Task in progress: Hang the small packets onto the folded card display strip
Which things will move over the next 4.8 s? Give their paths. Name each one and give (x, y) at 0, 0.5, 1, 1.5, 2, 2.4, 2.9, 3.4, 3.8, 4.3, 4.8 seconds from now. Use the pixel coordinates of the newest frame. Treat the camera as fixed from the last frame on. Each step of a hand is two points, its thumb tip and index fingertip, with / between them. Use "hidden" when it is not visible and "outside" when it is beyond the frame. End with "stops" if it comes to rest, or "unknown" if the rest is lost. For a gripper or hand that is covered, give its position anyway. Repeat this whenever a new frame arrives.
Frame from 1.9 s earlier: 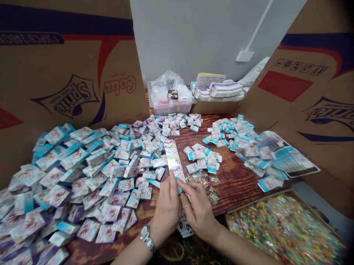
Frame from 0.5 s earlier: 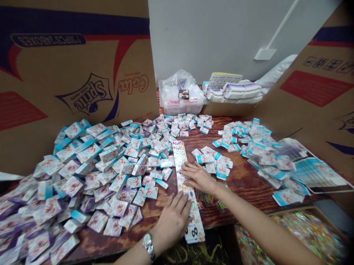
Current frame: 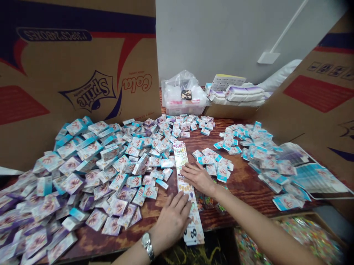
small blue and white box: hidden hidden hidden hidden hidden hidden hidden hidden hidden (209, 164) (195, 185)
nail sticker strip: (186, 189) (187, 188) (190, 163) (183, 201) (187, 185) (184, 190) (188, 193) (234, 181) (225, 191) (221, 189) (215, 185)
left hand: (191, 217)/(194, 203) (185, 202)/(187, 188) (184, 195)/(181, 175) (178, 172)/(187, 175) (193, 202)/(195, 198) (188, 206)/(189, 188) (192, 197)/(198, 195) (217, 172)/(219, 162) (214, 162)/(219, 160) (208, 159)/(206, 154) (194, 193)/(193, 176)
right hand: (185, 178)/(179, 173) (188, 179)/(181, 173) (204, 155)/(196, 151) (198, 240)/(180, 235) (195, 171)/(189, 168) (192, 205)/(183, 196) (194, 194)/(187, 184) (239, 183)/(235, 183) (233, 189)/(230, 190) (228, 193)/(222, 189) (226, 192)/(219, 186)

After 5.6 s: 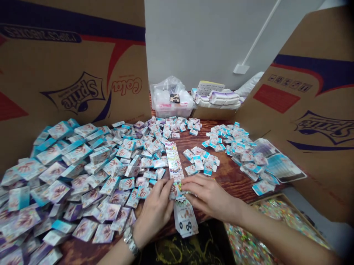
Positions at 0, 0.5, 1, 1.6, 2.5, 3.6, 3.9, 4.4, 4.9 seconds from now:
small blue and white box: (174, 191) (174, 190) (174, 189) (174, 185) (175, 187) (104, 123) stops
nail sticker strip: (175, 166) (175, 166) (175, 166) (175, 166) (175, 166) (175, 166) (181, 186) (184, 161) (186, 188)
left hand: (169, 200)/(175, 179) (170, 198)/(174, 178) (172, 198)/(176, 178) (171, 197)/(178, 184) (174, 197)/(172, 176) (156, 176)/(158, 161) (175, 197)/(178, 182) (173, 180)/(177, 177) (175, 182)/(182, 179)
right hand: (186, 194)/(180, 192) (182, 187)/(184, 181) (186, 193)/(180, 189) (183, 187)/(178, 183) (183, 194)/(182, 177) (178, 185)/(173, 172) (180, 176)/(176, 174) (203, 158)/(196, 152) (195, 186)/(189, 182)

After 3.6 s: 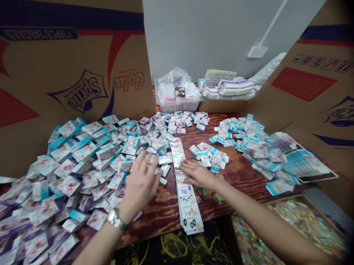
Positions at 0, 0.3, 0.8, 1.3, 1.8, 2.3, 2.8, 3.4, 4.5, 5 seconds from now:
small blue and white box: hidden hidden hidden hidden hidden hidden hidden hidden (175, 182) (162, 189)
nail sticker strip: (184, 185) (185, 184) (184, 159) (186, 187) (181, 184) (186, 188) (230, 171) (222, 179) (198, 183) (175, 190)
left hand: (159, 173)/(160, 158) (179, 194)/(182, 179) (177, 178)/(181, 174) (178, 180)/(186, 176) (190, 197)/(188, 184) (187, 185)/(191, 182) (222, 169)/(220, 158) (225, 160)/(231, 152) (175, 181)/(172, 170) (171, 191)/(161, 184)
right hand: (183, 182)/(177, 168) (185, 173)/(181, 171) (207, 157)/(200, 150) (199, 186)/(191, 182) (192, 197)/(181, 191) (191, 189)/(186, 179) (232, 172)/(228, 172) (226, 177)/(223, 178) (202, 188)/(199, 186) (182, 196)/(175, 192)

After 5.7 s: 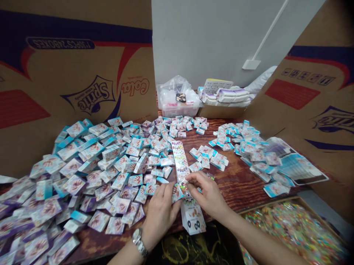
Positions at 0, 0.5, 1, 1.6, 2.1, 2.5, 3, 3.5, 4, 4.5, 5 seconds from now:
small blue and white box: (176, 193) (177, 191) (179, 189) (182, 187) (180, 186) (180, 187) (179, 187) (98, 121) stops
nail sticker strip: (181, 166) (181, 166) (181, 166) (181, 166) (181, 166) (181, 166) (181, 166) (181, 166) (181, 166) (193, 178) hidden
left hand: (177, 199)/(177, 184) (174, 197)/(178, 182) (177, 195)/(180, 180) (181, 196)/(186, 183) (179, 195)/(180, 178) (179, 193)/(178, 174) (179, 187)/(178, 166) (155, 149)/(151, 135) (184, 201)/(186, 189) (185, 193)/(183, 175) (169, 166)/(183, 167)
right hand: (189, 184)/(186, 183) (188, 188)/(183, 184) (186, 188)/(184, 185) (189, 187)/(187, 175) (185, 185)/(183, 182) (189, 190)/(182, 182) (187, 188)/(181, 177) (187, 187)/(180, 166) (185, 180)/(180, 168) (188, 173)/(183, 171) (203, 178)/(194, 172)

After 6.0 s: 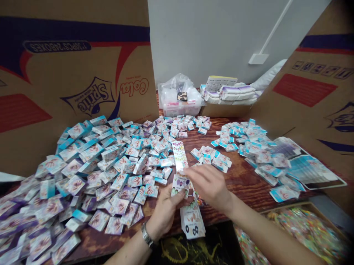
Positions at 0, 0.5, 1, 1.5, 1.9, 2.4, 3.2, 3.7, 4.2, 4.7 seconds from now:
small blue and white box: hidden hidden hidden hidden hidden (196, 172) (184, 188) (186, 190) (188, 189) (188, 185)
nail sticker strip: (181, 185) (186, 185) (221, 175) (244, 176) (224, 176) (234, 168) (197, 182) hidden hidden hidden
clear packet of colorful candy: hidden hidden hidden hidden hidden hidden (198, 191) (189, 184) (190, 181) hidden
left hand: (187, 191)/(188, 186) (183, 185)/(186, 187) (205, 184)/(206, 187) (221, 169)/(214, 164) (212, 161)/(216, 157) (193, 166)/(197, 163) (178, 179)/(186, 178) (184, 198)/(186, 180) (183, 197)/(188, 180) (184, 195)/(187, 177)
right hand: (191, 179)/(182, 173) (189, 195)/(182, 193) (209, 185)/(205, 186) (235, 180)/(233, 184) (215, 179)/(216, 178) (227, 173)/(225, 168) (202, 191)/(193, 184) (192, 182)/(194, 178) (191, 185)/(191, 179) (196, 191)/(189, 187)

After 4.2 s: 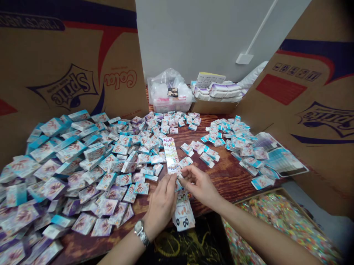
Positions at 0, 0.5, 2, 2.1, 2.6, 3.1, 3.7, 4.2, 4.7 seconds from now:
nail sticker strip: (172, 158) (172, 158) (172, 158) (172, 158) (172, 158) (177, 182) (171, 188) (177, 179) (179, 183)
left hand: (173, 192)/(179, 175) (174, 190)/(178, 173) (176, 191)/(176, 172) (173, 190)/(174, 171) (142, 141)/(138, 122) (173, 197)/(176, 181) (166, 168)/(176, 170) (183, 195)/(184, 185) (176, 183)/(180, 186)
right hand: (181, 180)/(181, 174) (186, 186)/(180, 182) (182, 190)/(178, 172) (178, 189)/(174, 170) (176, 179)/(170, 161) (177, 174)/(170, 170) (189, 210)/(174, 209) (186, 170)/(178, 165) (183, 192)/(175, 191)

